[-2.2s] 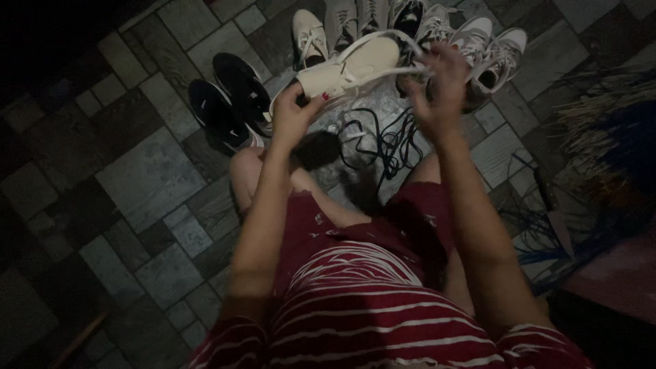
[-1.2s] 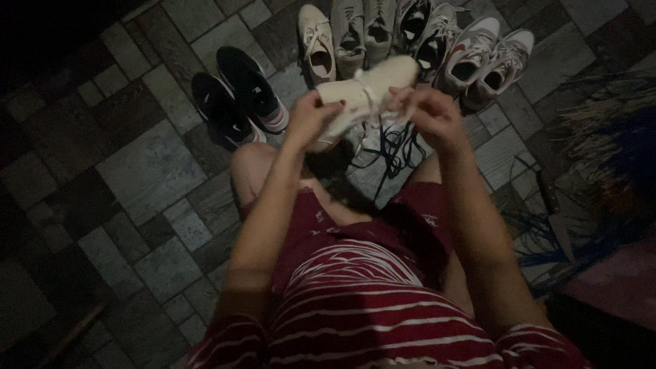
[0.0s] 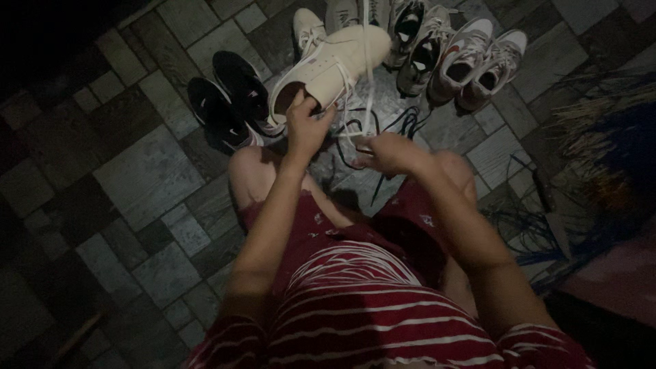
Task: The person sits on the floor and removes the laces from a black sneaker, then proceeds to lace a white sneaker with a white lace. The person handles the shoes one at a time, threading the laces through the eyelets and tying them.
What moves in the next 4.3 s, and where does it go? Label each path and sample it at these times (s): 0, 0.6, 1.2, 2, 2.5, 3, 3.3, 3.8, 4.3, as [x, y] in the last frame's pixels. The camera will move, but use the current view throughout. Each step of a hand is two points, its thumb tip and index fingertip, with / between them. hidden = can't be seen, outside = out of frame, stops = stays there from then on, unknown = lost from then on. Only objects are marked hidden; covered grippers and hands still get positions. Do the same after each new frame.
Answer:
cream sneaker: [328, 74] [328, 85] [353, 94] [323, 92] [291, 96] [333, 96] [334, 99] [336, 105] [335, 109]
white shoelace: [361, 108] [361, 101] [351, 110] [410, 89] [382, 104] [355, 116] [360, 117] [360, 127] [364, 132]
left hand: [333, 107]/[325, 97] [345, 126]/[338, 125] [320, 92]/[344, 94] [309, 94]/[310, 91] [285, 96]/[286, 89] [336, 100]/[335, 89] [334, 101]/[333, 90] [338, 106]/[338, 99] [341, 109]/[342, 99]
right hand: [360, 160]/[361, 146] [358, 79]/[362, 74] [367, 96]/[364, 98] [492, 65]/[502, 56] [481, 71]/[486, 67] [353, 105]/[364, 94] [373, 96]/[375, 97] [400, 81]/[405, 73] [366, 103]/[369, 98]

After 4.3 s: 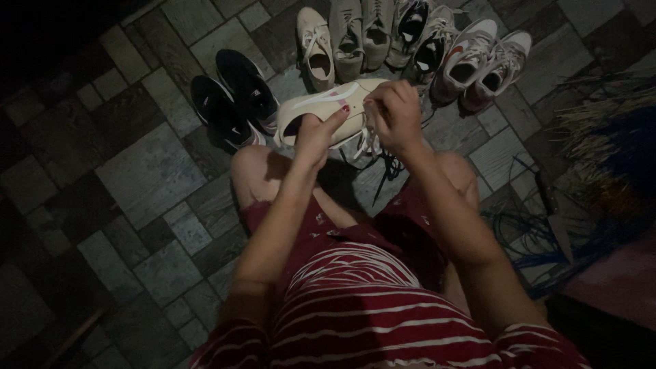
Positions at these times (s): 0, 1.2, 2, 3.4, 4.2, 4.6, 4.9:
cream sneaker: [338, 110] [336, 95] [339, 103] [345, 115] [300, 74] [324, 87] [325, 94]
cream sneaker: [316, 48] [316, 48] [316, 48] [316, 48] [316, 48] [354, 72] [367, 75]
white shoelace: [367, 133] [355, 118] [351, 119] [377, 144] [384, 141] stops
white shoelace: [315, 40] [315, 40] [315, 40] [315, 40] [315, 40] [356, 68] [368, 68]
left hand: [344, 110]/[345, 100] [325, 94]/[328, 85] [325, 102]/[331, 97] [326, 109]/[335, 105] [285, 99]/[293, 91] [324, 117]/[325, 106] [341, 122]/[341, 112]
right hand: [369, 104]/[372, 99] [359, 127]/[369, 115] [354, 129]/[361, 124] [376, 133]/[376, 136] [314, 131]/[326, 101] [340, 121]/[345, 114] [346, 119]/[348, 111]

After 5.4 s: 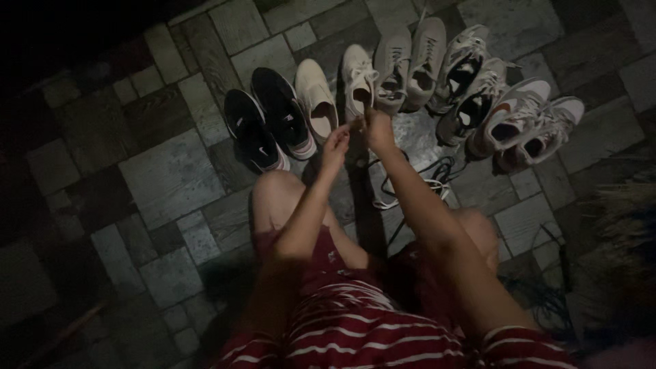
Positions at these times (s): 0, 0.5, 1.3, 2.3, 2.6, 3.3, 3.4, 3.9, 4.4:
cream sneaker: [358, 84] [342, 79] [367, 83] [340, 91] [339, 88] [346, 90] [347, 89] [339, 100] [339, 102]
white shoelace: [360, 75] [348, 77] [371, 90] [357, 101] [346, 95] [359, 92] [361, 91] [350, 100] [351, 105]
left hand: [348, 131]/[348, 123] [352, 131]/[319, 103] [346, 135]/[336, 98] [320, 115]/[305, 85] [318, 117]/[306, 86] [323, 122]/[315, 91] [324, 119]/[314, 90] [326, 124]/[305, 89] [327, 128]/[313, 92]
right hand: [360, 114]/[363, 117] [356, 160]/[358, 147] [395, 95]/[390, 98] [398, 122]/[407, 121] [381, 123]/[388, 90] [416, 64]/[412, 77] [423, 69]/[417, 76] [381, 90]/[403, 62] [372, 98]/[372, 90]

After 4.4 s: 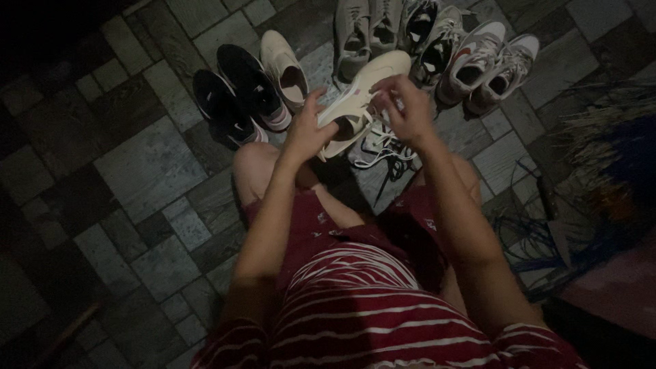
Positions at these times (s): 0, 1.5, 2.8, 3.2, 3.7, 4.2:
cream sneaker: [359, 99] [357, 100] [365, 96] [368, 104] [364, 104] [363, 127]
white shoelace: [371, 103] [366, 103] [381, 97] [382, 107] [379, 105] [383, 119]
left hand: [335, 127]/[322, 89] [334, 130]/[331, 101] [337, 124]/[336, 99] [340, 127]/[342, 104] [336, 127]/[336, 102] [337, 138]/[339, 117]
right hand: [382, 97]/[382, 89] [369, 118]/[371, 106] [397, 101]/[405, 79] [391, 100]/[393, 95] [385, 104]/[386, 87] [397, 84]/[397, 83]

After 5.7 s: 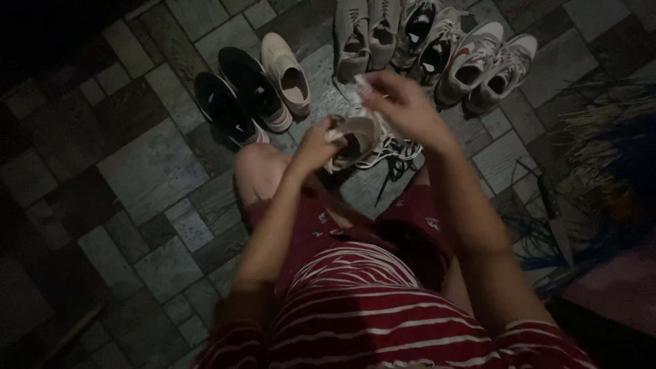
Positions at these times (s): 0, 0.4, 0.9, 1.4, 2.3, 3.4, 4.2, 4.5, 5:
cream sneaker: [359, 133] [375, 115] [371, 98] [361, 92] [355, 79] [342, 81] [358, 110] [363, 115] [359, 111]
white shoelace: [369, 103] [368, 112] [373, 106] [368, 102] [363, 93] [361, 91] [364, 107] [370, 115] [366, 108]
left hand: [347, 138]/[344, 115] [347, 138]/[342, 124] [344, 134]/[338, 106] [329, 118]/[328, 105] [328, 117]/[319, 95] [314, 112]/[311, 100] [337, 127]/[330, 114] [341, 132]/[333, 120] [339, 129]/[333, 119]
right hand: [366, 96]/[360, 87] [382, 108]/[386, 100] [385, 116]/[388, 114] [384, 136]/[379, 135] [381, 123]/[394, 113] [418, 91]/[414, 96] [371, 109]/[372, 95] [382, 111]/[385, 103] [377, 109]/[372, 93]

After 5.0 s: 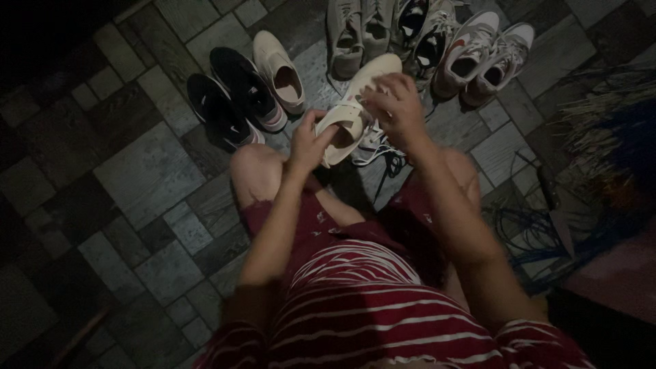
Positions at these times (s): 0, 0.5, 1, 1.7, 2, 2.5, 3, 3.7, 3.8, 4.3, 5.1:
cream sneaker: [354, 108] [357, 106] [356, 109] [348, 117] [349, 110] [346, 98] [353, 102] [359, 89] [351, 81] [352, 83] [355, 83]
white shoelace: [361, 106] [371, 101] [372, 112] [359, 113] [364, 104] [353, 104] [358, 108] [373, 107] [372, 100] [369, 101] [378, 102]
left hand: [334, 127]/[328, 117] [332, 125]/[328, 115] [328, 130]/[325, 119] [322, 135]/[319, 121] [320, 133]/[318, 118] [318, 127]/[314, 110] [317, 126]/[315, 110] [332, 122]/[318, 101] [325, 118]/[309, 97] [316, 123]/[304, 93] [321, 123]/[319, 96]
right hand: [372, 106]/[366, 90] [392, 91]/[395, 68] [424, 63]/[426, 61] [370, 102]/[367, 92] [393, 77]/[389, 76] [366, 114]/[368, 106] [364, 125]/[368, 124] [393, 111]/[393, 108] [399, 100]/[396, 103] [376, 119]/[391, 96] [422, 96]/[423, 99]

